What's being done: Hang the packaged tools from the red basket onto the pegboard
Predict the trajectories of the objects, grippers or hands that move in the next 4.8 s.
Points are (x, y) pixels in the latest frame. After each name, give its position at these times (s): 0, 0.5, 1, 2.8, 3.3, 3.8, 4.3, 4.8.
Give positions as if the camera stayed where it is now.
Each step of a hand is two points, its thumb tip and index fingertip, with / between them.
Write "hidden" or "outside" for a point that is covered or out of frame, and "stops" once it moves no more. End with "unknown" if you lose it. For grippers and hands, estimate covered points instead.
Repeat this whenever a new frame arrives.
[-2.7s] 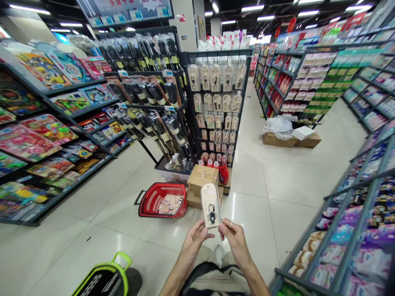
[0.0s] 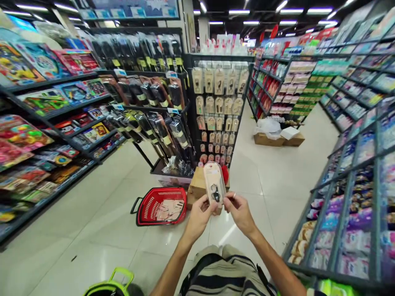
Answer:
packaged black keychain: (215, 184) (204, 167) (237, 96) hidden hidden hidden (239, 85) (239, 85)
black nail clipper twin pack: hidden hidden hidden hidden hidden (149, 191) (188, 144) (218, 126)
left hand: (218, 205)/(217, 204) (201, 173)/(201, 169) (237, 91)/(236, 90) unknown
right hand: (223, 202)/(223, 205) (209, 164)/(209, 165) (245, 91)/(242, 94) unknown

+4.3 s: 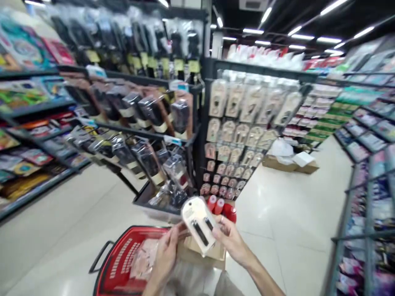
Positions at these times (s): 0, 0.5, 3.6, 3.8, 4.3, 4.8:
black nail clipper twin pack: (201, 224) (280, 199) hidden hidden (252, 133) (252, 133)
black nail clipper twin pack: hidden hidden (147, 251) (141, 243) (226, 191) (245, 168)
left hand: (181, 229)/(187, 220) (257, 200)/(254, 193) (146, 251)/(148, 252) (136, 247)/(141, 244) (218, 193)/(216, 189) (240, 167)/(236, 165)
right hand: (213, 232)/(209, 230) (275, 200)/(267, 194) unknown

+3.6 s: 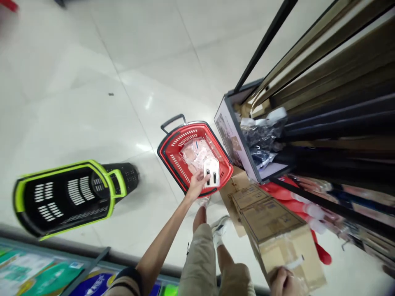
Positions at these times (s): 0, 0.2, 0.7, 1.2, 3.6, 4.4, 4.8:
black nail clipper twin pack: (211, 173) (248, 230) hidden hidden hidden hidden hidden
left hand: (212, 175)/(210, 172) (250, 254)/(243, 224) unknown

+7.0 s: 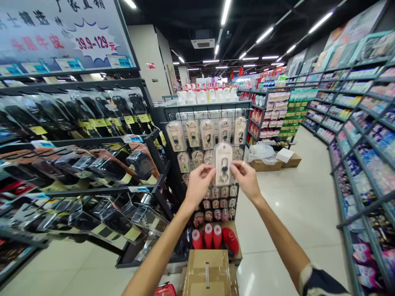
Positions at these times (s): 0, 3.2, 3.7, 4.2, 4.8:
packaged round blue keychain: (223, 164) hidden (225, 135) stops
silver nail clipper twin pack: hidden hidden (221, 230) (189, 186) (196, 172)
right hand: (231, 168)/(229, 166) (195, 292)/(194, 288) (230, 228)/(227, 223) (201, 189)/(202, 181) (202, 168)/(202, 169)

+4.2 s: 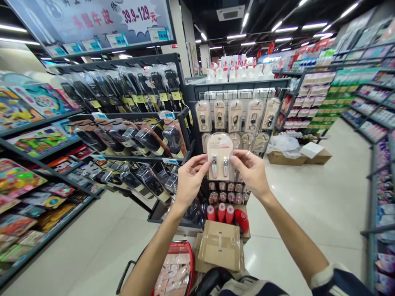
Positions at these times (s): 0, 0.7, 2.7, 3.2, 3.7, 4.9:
silver nail clipper twin pack: (220, 157) (218, 151) hidden hidden (221, 141) (221, 141)
single nail clipper pack: hidden hidden (175, 270) (173, 256) (227, 224) (224, 225)
left hand: (210, 165)/(208, 158) (213, 151)/(212, 147) (176, 268)/(177, 273) (171, 256)/(174, 258) (230, 224)/(229, 224) (222, 224)/(220, 222)
right hand: (232, 160)/(231, 155) (224, 148)/(224, 149) (233, 277)/(229, 244) (218, 273)/(216, 249) (235, 228)/(230, 226) (231, 223)/(228, 225)

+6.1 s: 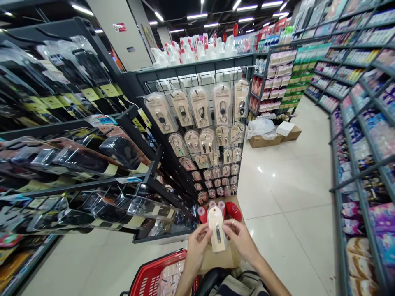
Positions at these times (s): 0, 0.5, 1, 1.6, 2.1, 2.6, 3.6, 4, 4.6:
single nail clipper pack: (217, 229) (214, 238) (224, 261) outside outside outside (251, 246) (247, 214) (246, 215)
left hand: (213, 230)/(212, 226) (210, 239)/(209, 233) unknown
right hand: (223, 226)/(221, 226) (220, 234)/(219, 234) (230, 259)/(229, 258) outside outside outside (256, 245)/(256, 244) (252, 216)/(251, 214) (250, 217)/(248, 213)

